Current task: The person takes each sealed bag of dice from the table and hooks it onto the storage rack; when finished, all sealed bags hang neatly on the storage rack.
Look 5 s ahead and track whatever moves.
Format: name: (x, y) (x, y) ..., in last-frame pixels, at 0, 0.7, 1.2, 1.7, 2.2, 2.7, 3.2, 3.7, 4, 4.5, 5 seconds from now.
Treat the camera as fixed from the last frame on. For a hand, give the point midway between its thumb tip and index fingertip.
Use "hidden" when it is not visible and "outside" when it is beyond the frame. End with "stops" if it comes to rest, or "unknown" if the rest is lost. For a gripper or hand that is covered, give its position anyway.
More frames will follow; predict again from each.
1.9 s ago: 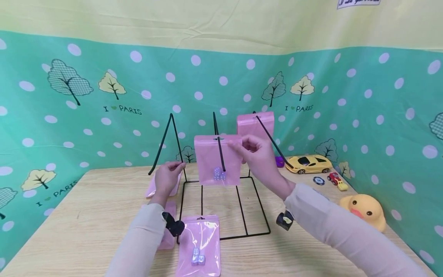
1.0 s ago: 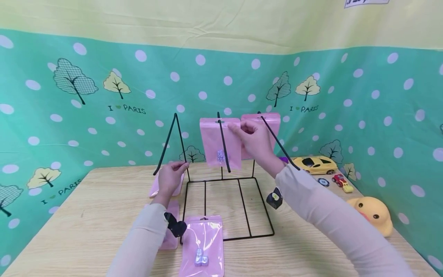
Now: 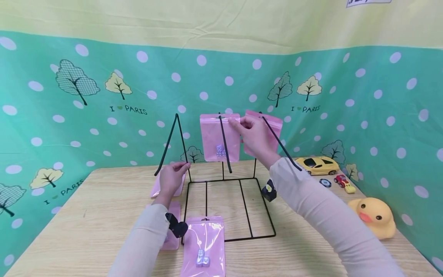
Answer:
right hand: (229, 124) (230, 122) (233, 132) (232, 156) (227, 194) (219, 218) (213, 224) (213, 230) (211, 229) (214, 232) (215, 228)

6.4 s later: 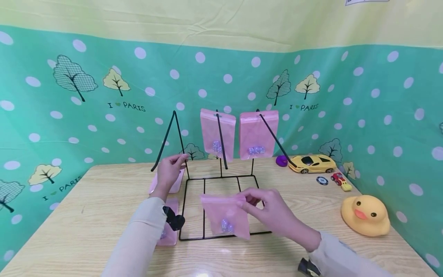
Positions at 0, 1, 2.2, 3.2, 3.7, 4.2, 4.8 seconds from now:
pink sealed bag of dice: (226, 216) (228, 203) (227, 181) (221, 156) (220, 148) (219, 143) (219, 138)
right hand: (234, 204) (243, 185) (242, 163) (235, 142) (233, 135) (231, 129) (229, 124)

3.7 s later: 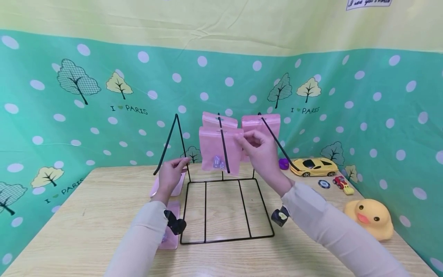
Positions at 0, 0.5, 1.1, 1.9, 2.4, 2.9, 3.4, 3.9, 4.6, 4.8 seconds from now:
pink sealed bag of dice: (221, 151) (220, 146) (220, 140) stops
right hand: (234, 137) (233, 132) (230, 127) (232, 125) (234, 134) (237, 146) (250, 156) (258, 170) stops

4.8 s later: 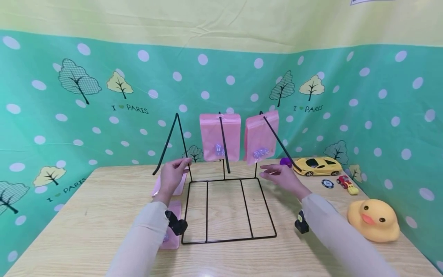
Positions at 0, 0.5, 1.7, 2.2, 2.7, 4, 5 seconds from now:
left hand: (187, 160) (186, 160) (187, 160) (187, 160) (184, 158) (154, 192) (154, 209)

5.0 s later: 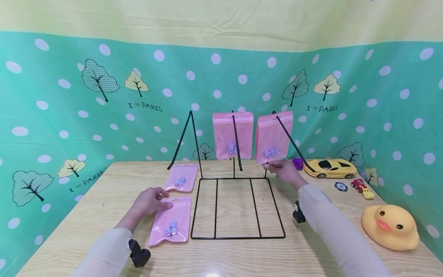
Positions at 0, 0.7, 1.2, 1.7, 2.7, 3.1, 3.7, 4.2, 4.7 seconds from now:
pink sealed bag of dice: (171, 220) (175, 216) (176, 214) (174, 213) (184, 212) (188, 212) (189, 202) hidden hidden
left hand: (166, 204) (165, 206) (166, 203) (161, 199) (167, 200) (169, 201) (165, 200) (159, 200) (145, 194)

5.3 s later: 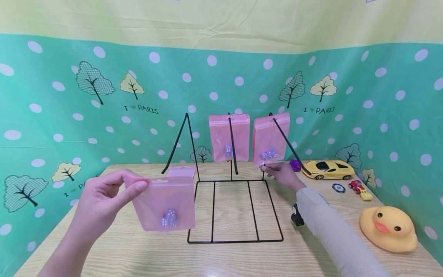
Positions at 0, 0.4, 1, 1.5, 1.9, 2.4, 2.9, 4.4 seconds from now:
pink sealed bag of dice: (165, 204) (165, 199) (167, 192) (174, 183) (178, 174) (181, 163) (183, 154) (187, 138)
left hand: (139, 190) (142, 182) (148, 173) (157, 163) (161, 154) (165, 143) (169, 134) (174, 121)

